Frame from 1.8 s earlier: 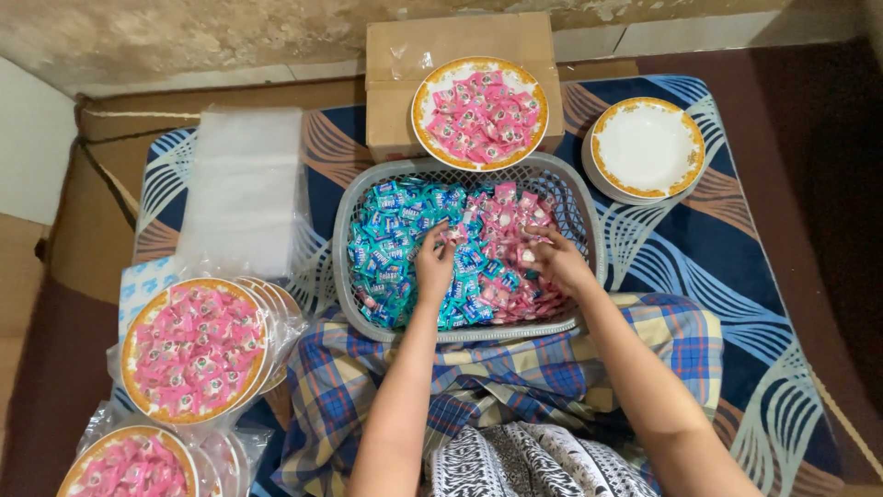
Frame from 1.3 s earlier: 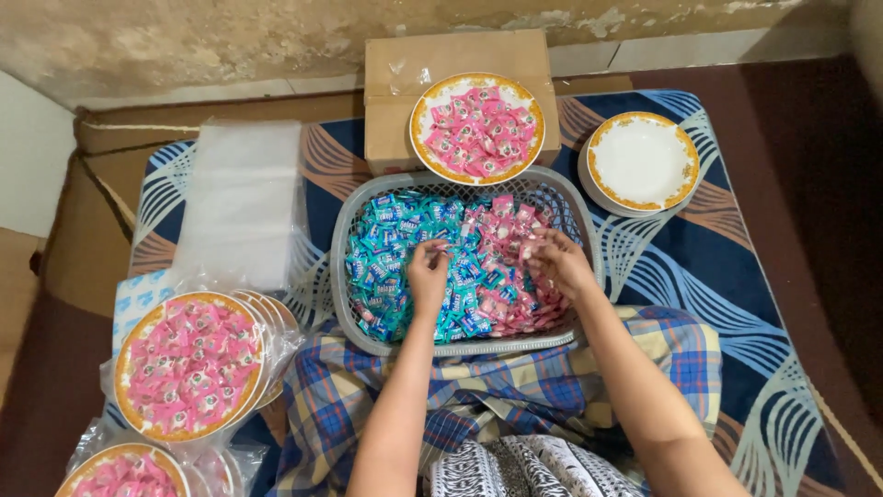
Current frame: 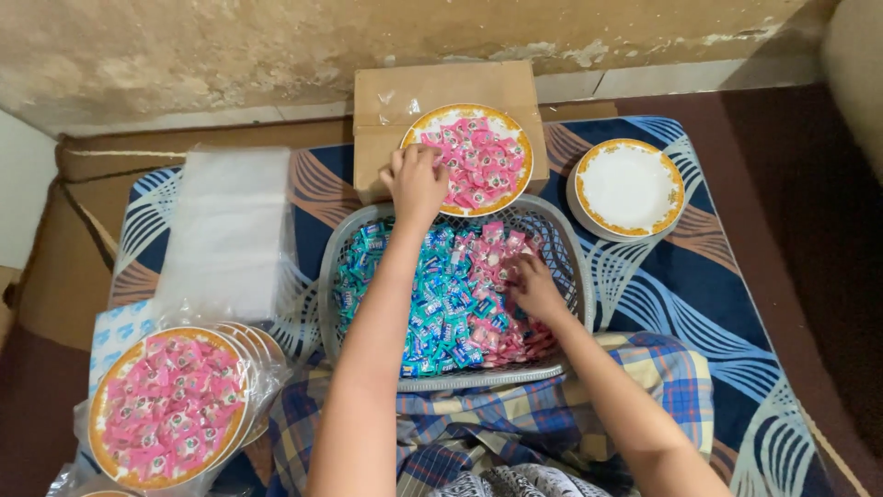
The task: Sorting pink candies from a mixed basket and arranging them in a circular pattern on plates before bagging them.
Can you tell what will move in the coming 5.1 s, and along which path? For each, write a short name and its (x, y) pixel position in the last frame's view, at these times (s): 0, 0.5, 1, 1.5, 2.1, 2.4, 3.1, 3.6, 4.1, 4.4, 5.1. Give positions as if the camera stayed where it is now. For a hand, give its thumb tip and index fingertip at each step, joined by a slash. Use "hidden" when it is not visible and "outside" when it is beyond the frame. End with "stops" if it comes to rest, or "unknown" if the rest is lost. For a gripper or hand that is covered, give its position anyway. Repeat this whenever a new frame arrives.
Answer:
pink wrapped candy: hidden hidden hidden (462, 263) (432, 243) (424, 169) hidden hidden hidden hidden hidden
pink wrapped candy: hidden hidden hidden hidden (516, 290) (520, 288) (479, 196) (515, 166) hidden hidden hidden
left hand: (443, 168)/(442, 160) (427, 149)/(423, 142) (467, 267)/(477, 258) (458, 275)/(460, 254) (431, 254)/(419, 245) (426, 183)/(431, 176) (411, 235)/(411, 217) (427, 271)/(433, 267) (456, 273)/(460, 260) (461, 277)/(457, 252) (479, 272)/(474, 268)
right hand: (511, 291)/(512, 263) (506, 299)/(503, 275) (501, 296)/(504, 293) (510, 275)/(510, 279) (512, 299)/(510, 287) (508, 302)/(510, 291) (478, 206)/(473, 198) (520, 170)/(513, 157) (527, 235)/(523, 215) (503, 308)/(505, 279) (526, 292)/(518, 270)

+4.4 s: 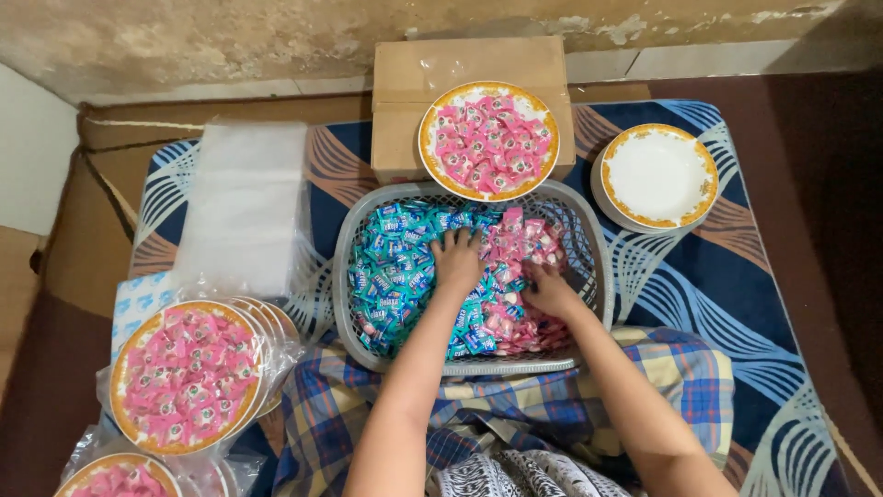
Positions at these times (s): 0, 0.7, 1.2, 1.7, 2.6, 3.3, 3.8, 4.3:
pink wrapped candy: hidden hidden (555, 264) (524, 203) hidden hidden hidden hidden
pink wrapped candy: hidden hidden hidden hidden hidden (438, 267) (442, 270) (435, 185)
pink wrapped candy: hidden hidden hidden hidden hidden (532, 281) (551, 229) (513, 147)
left hand: (481, 260)/(478, 234) (499, 256)/(495, 252) (459, 217)/(458, 219) (445, 167)/(435, 175) (489, 298)/(490, 298) (443, 271)/(438, 263) (442, 275)/(441, 262) (434, 193)/(425, 183)
right hand: (522, 293)/(525, 265) (548, 278)/(541, 256) (551, 273)/(545, 268) (525, 215)/(531, 197) (530, 324)/(528, 301) (534, 295)/(530, 265) (546, 248)/(545, 217) (508, 165)/(511, 137)

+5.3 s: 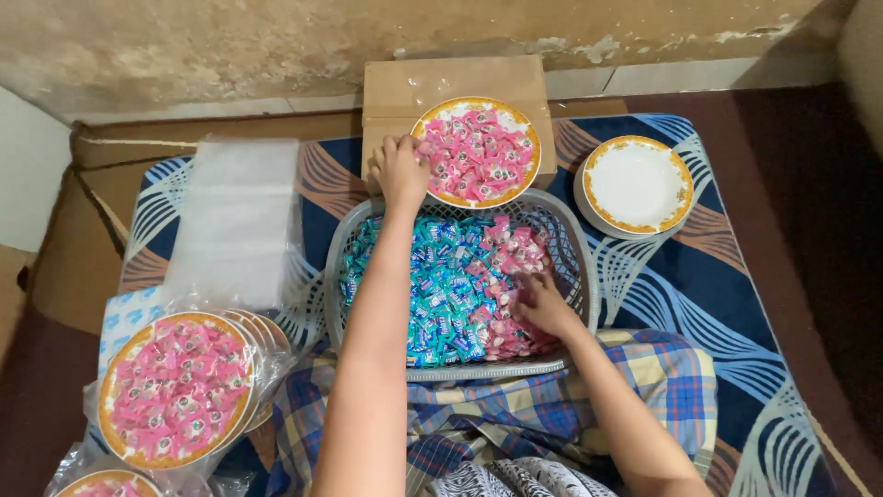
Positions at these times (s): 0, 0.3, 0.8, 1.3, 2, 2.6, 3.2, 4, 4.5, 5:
pink wrapped candy: hidden hidden hidden hidden (447, 287) (459, 280) (439, 253) (433, 149) (434, 137) hidden
pink wrapped candy: hidden hidden hidden hidden hidden (535, 278) (545, 223) (518, 140) (513, 134) hidden
left hand: (428, 159)/(417, 150) (416, 155)/(421, 152) (383, 256)/(402, 246) (354, 338)/(360, 334) (440, 279)/(442, 273) (463, 287)/(456, 271) (441, 260)/(429, 247) (441, 157)/(434, 151) (439, 164)/(443, 159) (419, 229)/(420, 219)
right hand: (516, 308)/(519, 274) (506, 311)/(510, 285) (514, 325)/(519, 303) (514, 325)/(516, 305) (545, 277)/(543, 251) (530, 281)/(535, 261) (540, 226)/(546, 213) (519, 148)/(517, 132) (524, 144)/(522, 127) (553, 216)/(552, 205)

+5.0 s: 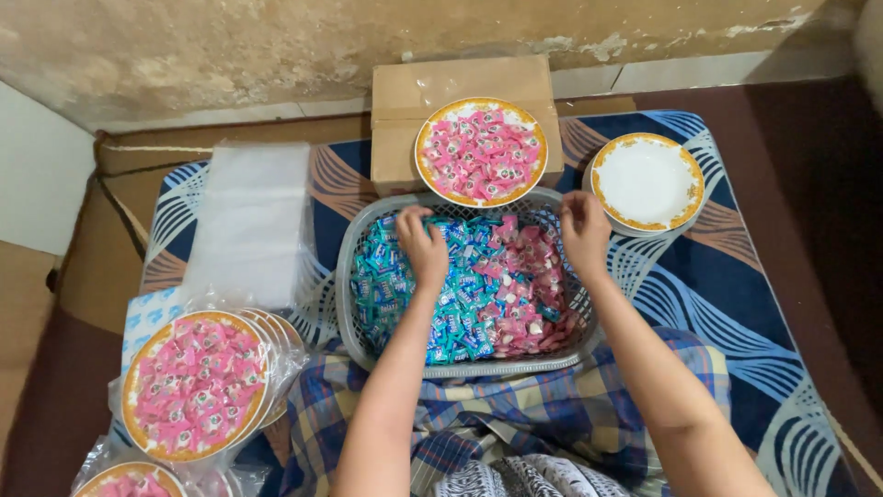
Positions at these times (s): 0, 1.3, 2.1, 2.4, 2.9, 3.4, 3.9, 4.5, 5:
pink wrapped candy: hidden (434, 271) (440, 246) (435, 178) hidden hidden hidden hidden hidden
pink wrapped candy: hidden (531, 289) (541, 269) (539, 194) hidden hidden hidden hidden hidden
pink wrapped candy: hidden hidden hidden hidden hidden hidden hidden (469, 276) (441, 203)
pink wrapped candy: hidden hidden hidden hidden hidden hidden hidden (530, 283) (533, 195)
left hand: (431, 224)/(433, 214) (441, 279)/(438, 265) (442, 251)/(444, 238) (444, 187)/(438, 161) (422, 205)/(414, 193) (487, 286)/(494, 272) (485, 295)/(487, 293) (471, 285)/(466, 273) (438, 209)/(437, 206)
right hand: (564, 209)/(563, 198) (541, 295)/(537, 280) (542, 277)/(539, 262) (537, 202)/(538, 185) (547, 214)/(559, 197) (528, 314)/(527, 291) (523, 294)/(527, 294) (535, 288)/(534, 277) (539, 204)/(542, 190)

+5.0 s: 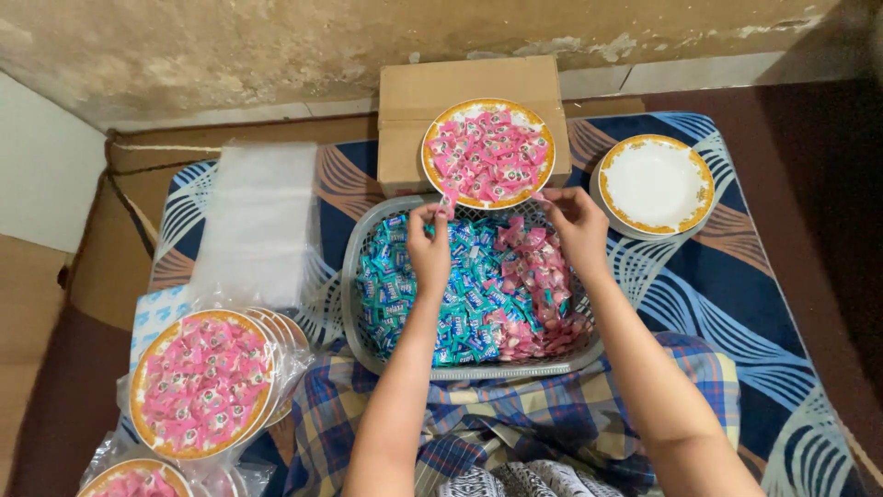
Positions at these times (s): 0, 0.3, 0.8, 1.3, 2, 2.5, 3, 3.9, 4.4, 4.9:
clear plastic bag: (259, 225) (259, 225) (259, 225) (259, 225) (259, 225) (259, 225) (259, 225) (259, 225) (267, 222) (398, 177)
pink wrapped candy: (447, 206) (457, 152) hidden hidden hidden hidden hidden hidden hidden hidden
pink wrapped candy: (541, 199) (523, 156) hidden hidden hidden hidden hidden hidden hidden hidden
left hand: (444, 212)/(443, 209) (463, 163)/(460, 154) (507, 185)/(501, 155) (487, 160)/(474, 135) (434, 125)/(438, 121) (410, 152)/(414, 143) (389, 212)/(385, 195) (328, 276)/(316, 259) (312, 237)/(314, 233) (427, 250)/(433, 240)
right hand: (546, 207)/(549, 194) (530, 179)/(521, 159) (523, 195)/(519, 171) (496, 169)/(508, 138) (473, 157)/(472, 135) (538, 155)/(538, 132) (544, 217)/(561, 171) (506, 271)/(505, 245) (505, 273)/(499, 257) (440, 219)/(428, 220)

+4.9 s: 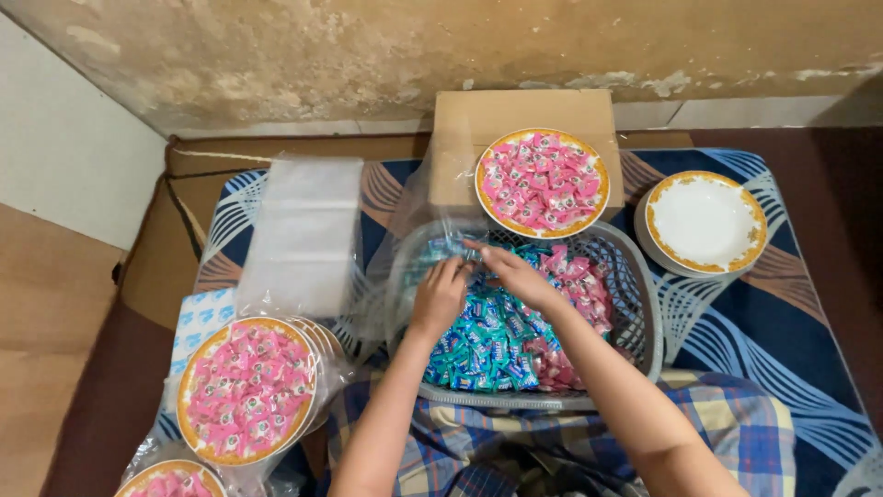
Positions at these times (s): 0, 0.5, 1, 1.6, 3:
clear plastic bag: (439, 200) (460, 202) (501, 190) (447, 224) (420, 212)
left hand: (464, 276)/(471, 266) (422, 250)/(410, 246) (444, 254)/(450, 245) (438, 298)/(441, 294) (360, 287)/(366, 277)
right hand: (481, 248)/(466, 245) (510, 229)/(504, 159) (567, 191)/(571, 131) (482, 196)/(471, 188) (495, 177)/(490, 148)

